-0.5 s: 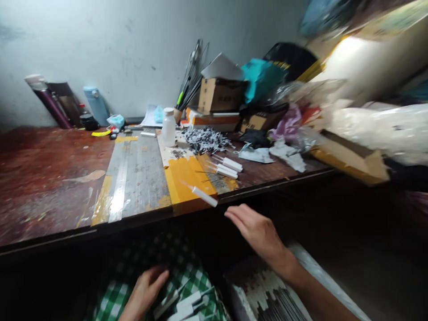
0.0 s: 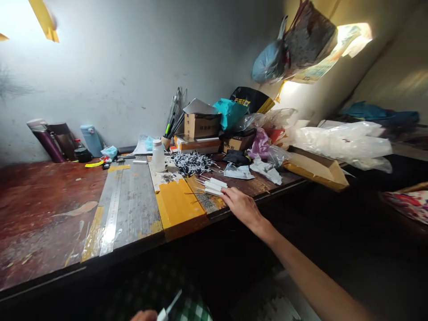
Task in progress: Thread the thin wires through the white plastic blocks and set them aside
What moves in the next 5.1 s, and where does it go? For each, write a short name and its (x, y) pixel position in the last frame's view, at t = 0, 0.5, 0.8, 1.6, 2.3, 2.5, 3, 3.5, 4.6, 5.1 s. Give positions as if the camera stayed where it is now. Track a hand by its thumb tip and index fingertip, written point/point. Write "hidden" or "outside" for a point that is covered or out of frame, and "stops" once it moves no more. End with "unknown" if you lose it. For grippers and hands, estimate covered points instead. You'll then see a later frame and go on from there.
white plastic block with wire: outside (129, 294) (153, 292) (159, 294) (159, 296) (160, 296) (158, 301) (157, 303) (215, 182) (218, 183)
right hand: (222, 196)/(219, 194) (184, 294)/(171, 286) (184, 300)/(180, 309) (186, 305)/(190, 315) (192, 312)/(198, 317) (192, 311)/(199, 314) outside outside (234, 189)/(233, 189) (231, 230)/(226, 222)

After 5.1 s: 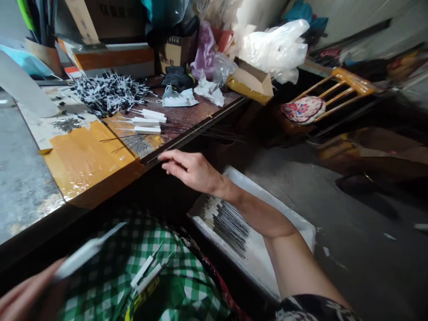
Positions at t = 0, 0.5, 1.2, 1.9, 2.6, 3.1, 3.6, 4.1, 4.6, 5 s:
white plastic block with wire: hidden hidden (116, 253) (119, 253) (121, 254) (123, 253) (124, 256) (126, 253) (128, 251) (129, 249)
right hand: (164, 167)/(158, 160) (129, 256)/(123, 257) (143, 247)/(143, 252) (143, 252)/(146, 255) (148, 253)/(153, 254) (131, 257)/(131, 254) (124, 261)/(135, 267) (137, 256)/(141, 265) (139, 258)/(148, 255) (142, 255)/(150, 252)

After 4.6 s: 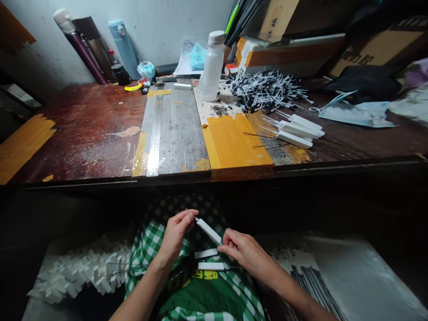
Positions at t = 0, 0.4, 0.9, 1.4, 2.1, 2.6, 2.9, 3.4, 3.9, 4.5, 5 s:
white plastic block with wire: (209, 231) (209, 230) (210, 231) (206, 231) (203, 230) (204, 230) (205, 229) (203, 229) (203, 230) (206, 227) (314, 120)
left hand: (193, 212)/(197, 212) (194, 212)/(198, 213) (202, 219)/(198, 211) (201, 217)/(196, 208) (186, 208)/(191, 207) (187, 209)/(192, 208) (191, 211)/(194, 210) (187, 210)/(193, 209) (188, 209)/(193, 209) (183, 207)/(192, 208) unknown
right hand: (220, 247)/(228, 251) (220, 246)/(229, 251) (218, 246)/(224, 249) (220, 246)/(217, 255) (218, 248)/(223, 255) (217, 250)/(226, 254) (218, 248)/(226, 254) (221, 246)/(217, 255) (219, 249)/(223, 255) (223, 242)/(220, 247) (348, 139)/(338, 138)

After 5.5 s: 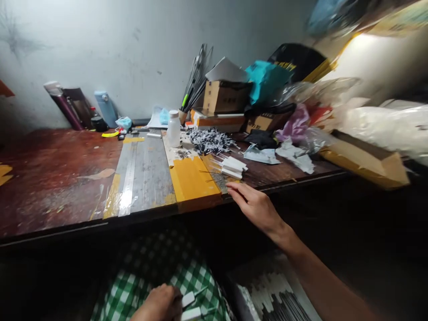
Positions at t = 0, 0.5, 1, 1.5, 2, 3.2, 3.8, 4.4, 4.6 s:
white plastic block with wire: (185, 300) (158, 265) (171, 257) (172, 259) (173, 258) (234, 161) stops
white plastic block with wire: (191, 314) (191, 314) (191, 314) (191, 314) (191, 314) (187, 266) (177, 261) (180, 263) (181, 262)
left hand: (177, 307)/(180, 317) (163, 262)/(166, 252) (148, 245)/(154, 241) (152, 245)/(159, 244) (151, 243)/(157, 241) (182, 281)/(192, 270) (152, 245)/(159, 242) (154, 245)/(161, 243) (164, 248)/(163, 241)
right hand: (231, 192)/(225, 186) (205, 243)/(195, 235) (196, 265)/(192, 272) (195, 274)/(200, 278) (197, 269)/(192, 276) (220, 209)/(212, 204) (195, 273)/(194, 279) (197, 278)/(203, 278) (194, 273)/(201, 279)

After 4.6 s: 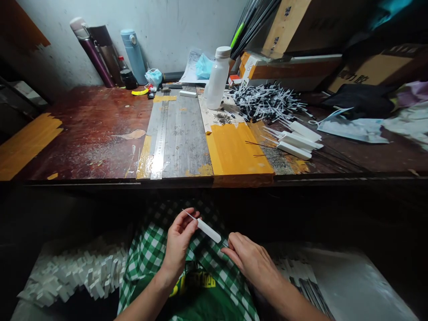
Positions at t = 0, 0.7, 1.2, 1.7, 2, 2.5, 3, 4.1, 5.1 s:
left hand: (195, 218)/(193, 210) (185, 211)/(190, 209) (189, 212)/(194, 211) (190, 212)/(195, 211) (205, 222)/(196, 211) (205, 221)/(197, 211) (186, 209)/(190, 208) (192, 214)/(197, 214) (190, 214)/(194, 213)
right hand: (224, 246)/(231, 254) (223, 253)/(223, 260) (223, 254)/(226, 261) (222, 255)/(231, 259) (221, 252)/(226, 259) (221, 256)/(216, 264) (219, 260)/(224, 265) (227, 255)/(235, 261) (226, 258)/(228, 266)

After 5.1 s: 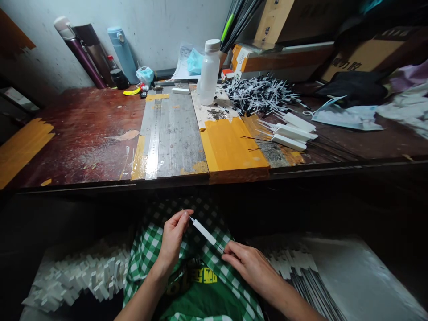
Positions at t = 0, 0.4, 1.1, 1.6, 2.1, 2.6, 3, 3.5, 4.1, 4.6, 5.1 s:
left hand: (188, 212)/(192, 211) (189, 212)/(194, 212) (188, 214)/(192, 215) (188, 212)/(193, 213) (188, 213)/(193, 213) (189, 213)/(194, 213) (189, 214)/(195, 214) (190, 214)/(196, 215) (201, 223)/(194, 208) (190, 214)/(194, 211) (187, 212)/(193, 211)
right hand: (226, 254)/(228, 261) (224, 256)/(232, 262) (222, 252)/(224, 263) (224, 254)/(228, 263) (223, 251)/(225, 259) (227, 254)/(226, 261) (227, 255)/(228, 263) (226, 259)/(235, 264) (221, 263)/(232, 268) (225, 255)/(221, 264) (223, 260)/(231, 265)

